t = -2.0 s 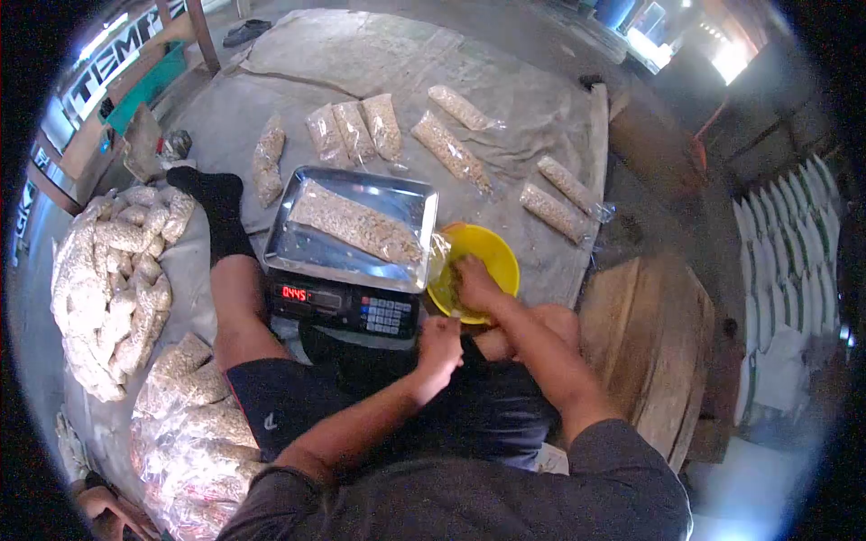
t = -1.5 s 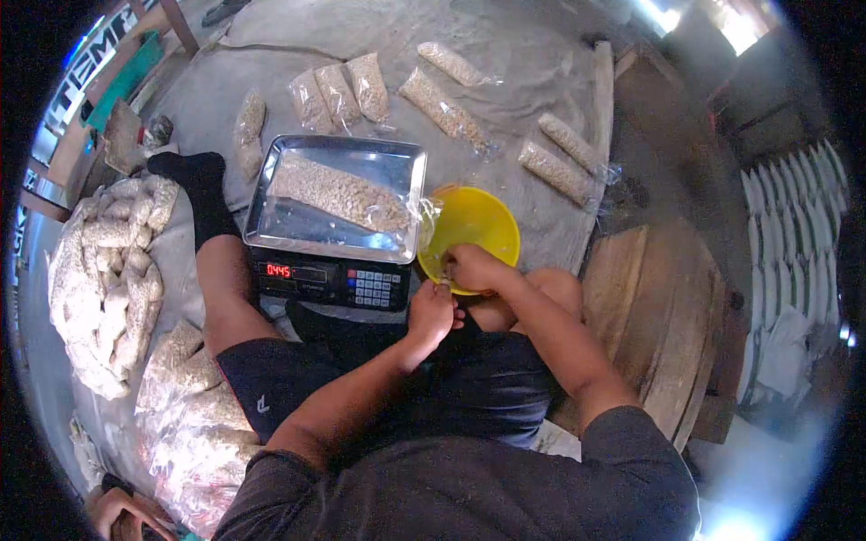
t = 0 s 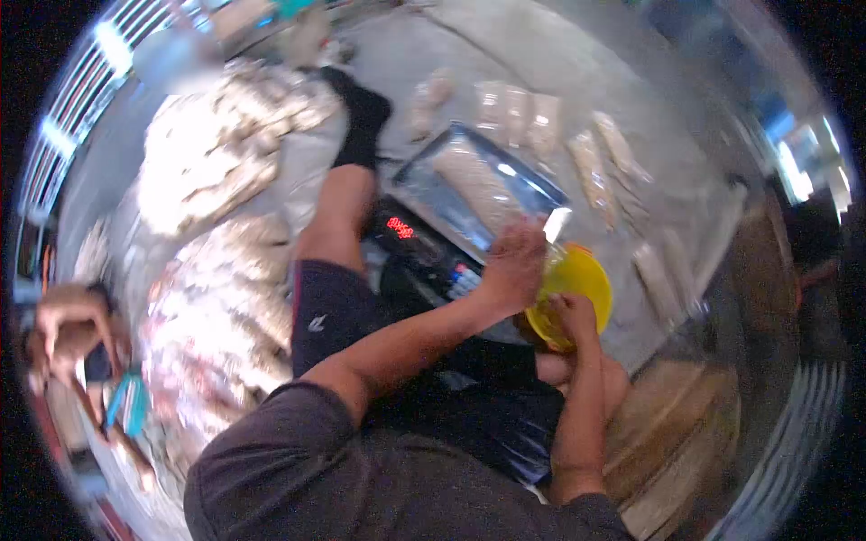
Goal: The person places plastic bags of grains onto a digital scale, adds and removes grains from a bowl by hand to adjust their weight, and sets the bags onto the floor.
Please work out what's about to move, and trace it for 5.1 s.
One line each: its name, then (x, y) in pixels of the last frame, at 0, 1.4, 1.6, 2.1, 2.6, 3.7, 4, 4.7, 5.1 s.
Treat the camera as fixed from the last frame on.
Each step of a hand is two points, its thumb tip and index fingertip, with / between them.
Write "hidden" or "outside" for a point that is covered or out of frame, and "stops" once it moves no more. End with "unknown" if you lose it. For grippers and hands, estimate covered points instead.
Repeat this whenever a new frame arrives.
clear plastic bag of grains: (483, 193) (200, 480) hidden hidden hidden hidden hidden hidden hidden
clear plastic bag of grains: (679, 264) (679, 264) (679, 264) (679, 264) (679, 264) (609, 198) (475, 183) (477, 194) (477, 194)
left hand: (538, 265)/(541, 240) (136, 472)/(134, 475) (168, 451)/(165, 456) (330, 222)/(318, 213) (339, 181)/(317, 177) (349, 172)/(325, 180) (349, 174)/(328, 181) (349, 182)/(324, 182) (350, 182)/(327, 183)
right hand: (551, 299)/(555, 304) (574, 284)/(579, 275) (583, 283)/(590, 274) (580, 291)/(588, 284) (688, 298)/(695, 314) (694, 128)/(685, 136) (556, 219)/(551, 226) (528, 309)/(532, 295) (547, 301)/(552, 287)

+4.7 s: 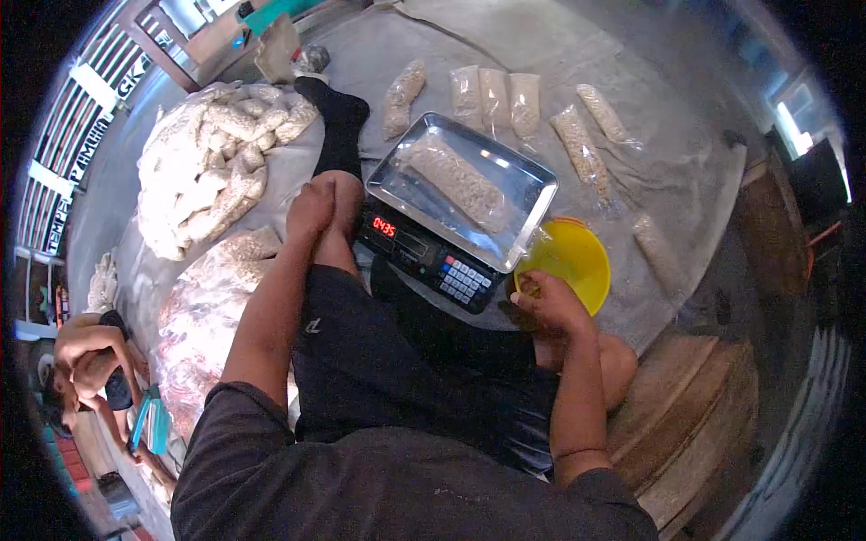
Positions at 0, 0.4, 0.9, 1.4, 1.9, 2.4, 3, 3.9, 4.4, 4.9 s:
clear plastic bag of grains: (457, 183) (457, 183) (457, 183) (457, 183) (457, 183) (457, 183) (450, 177) (409, 98) (401, 96) (401, 96)
clear plastic bag of grains: (580, 151) (580, 151) (580, 151) (580, 151) (580, 151) (580, 151) (580, 151) (576, 141) (556, 101) (506, 146)
left hand: (331, 188)/(308, 191) (331, 188)/(311, 191) (514, 315)/(512, 319) (525, 302)/(529, 308) (527, 304)/(533, 305) (528, 306)/(525, 302) (519, 239)/(532, 226) (448, 50)/(453, 48) (381, 126)/(383, 116) (330, 171)/(328, 173)
right hand: (518, 297)/(522, 282) (542, 287)/(547, 271) (536, 295)/(529, 280) (555, 270)/(561, 253) (544, 289)/(542, 295) (545, 285)/(548, 278) (637, 235)/(634, 234) (580, 157)/(583, 165) (587, 90)/(589, 91) (585, 118)/(575, 126)

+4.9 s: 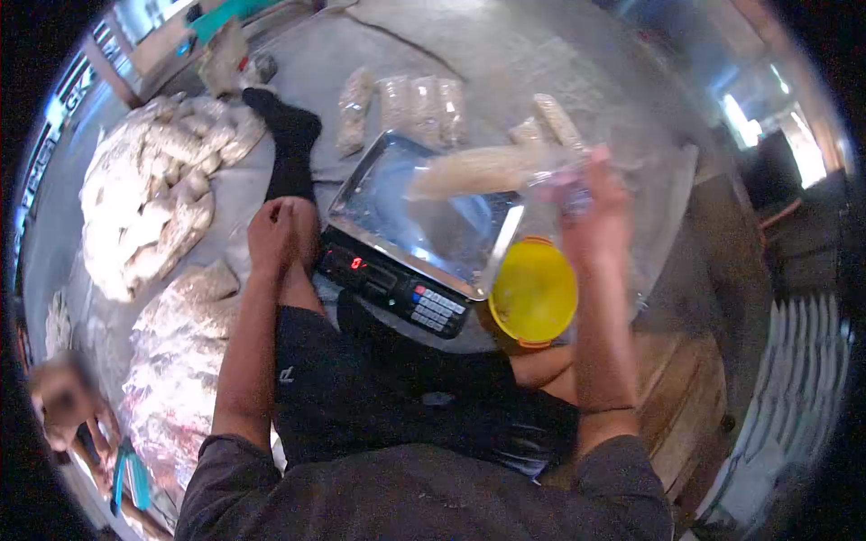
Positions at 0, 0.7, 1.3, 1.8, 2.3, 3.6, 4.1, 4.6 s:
clear plastic bag of grains: (480, 172) (418, 207) (418, 207) (408, 196) (421, 125) (419, 92) stops
clear plastic bag of grains: (530, 135) (530, 135) (530, 135) (541, 159) (614, 181) (430, 206) stops
left hand: (288, 202)/(284, 203) (288, 202)/(283, 205) (294, 202)/(285, 203) (474, 268)/(490, 248) (433, 36)/(424, 38) (287, 231)/(274, 230) (291, 232)/(276, 226) (510, 352)/(503, 358)
right hand: (584, 160)/(569, 164) (568, 256)/(564, 261) (578, 240)/(576, 242) (562, 211)/(573, 212) (661, 161)/(658, 165) (561, 254)/(564, 248) (558, 261)/(561, 253) (516, 303)/(514, 291)

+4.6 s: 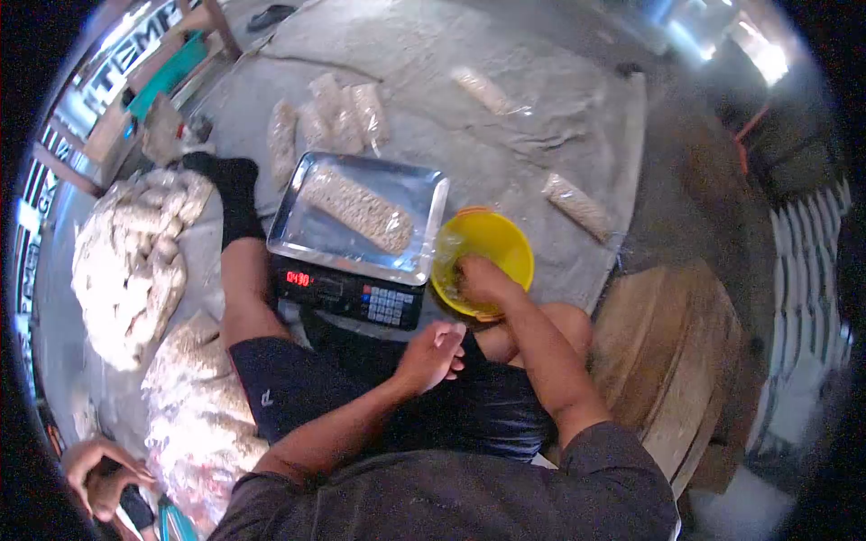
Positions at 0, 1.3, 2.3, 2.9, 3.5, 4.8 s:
left hand: (459, 329)/(459, 336) (457, 299)/(465, 313) (458, 302)/(467, 311) (458, 285)/(448, 268) (438, 251)/(436, 247) (409, 249)/(401, 240)
right hand: (469, 278)/(466, 267) (447, 290)/(450, 290) (458, 310)/(471, 312) (475, 248)/(468, 262) (451, 248)/(448, 257) (460, 232)/(459, 247)

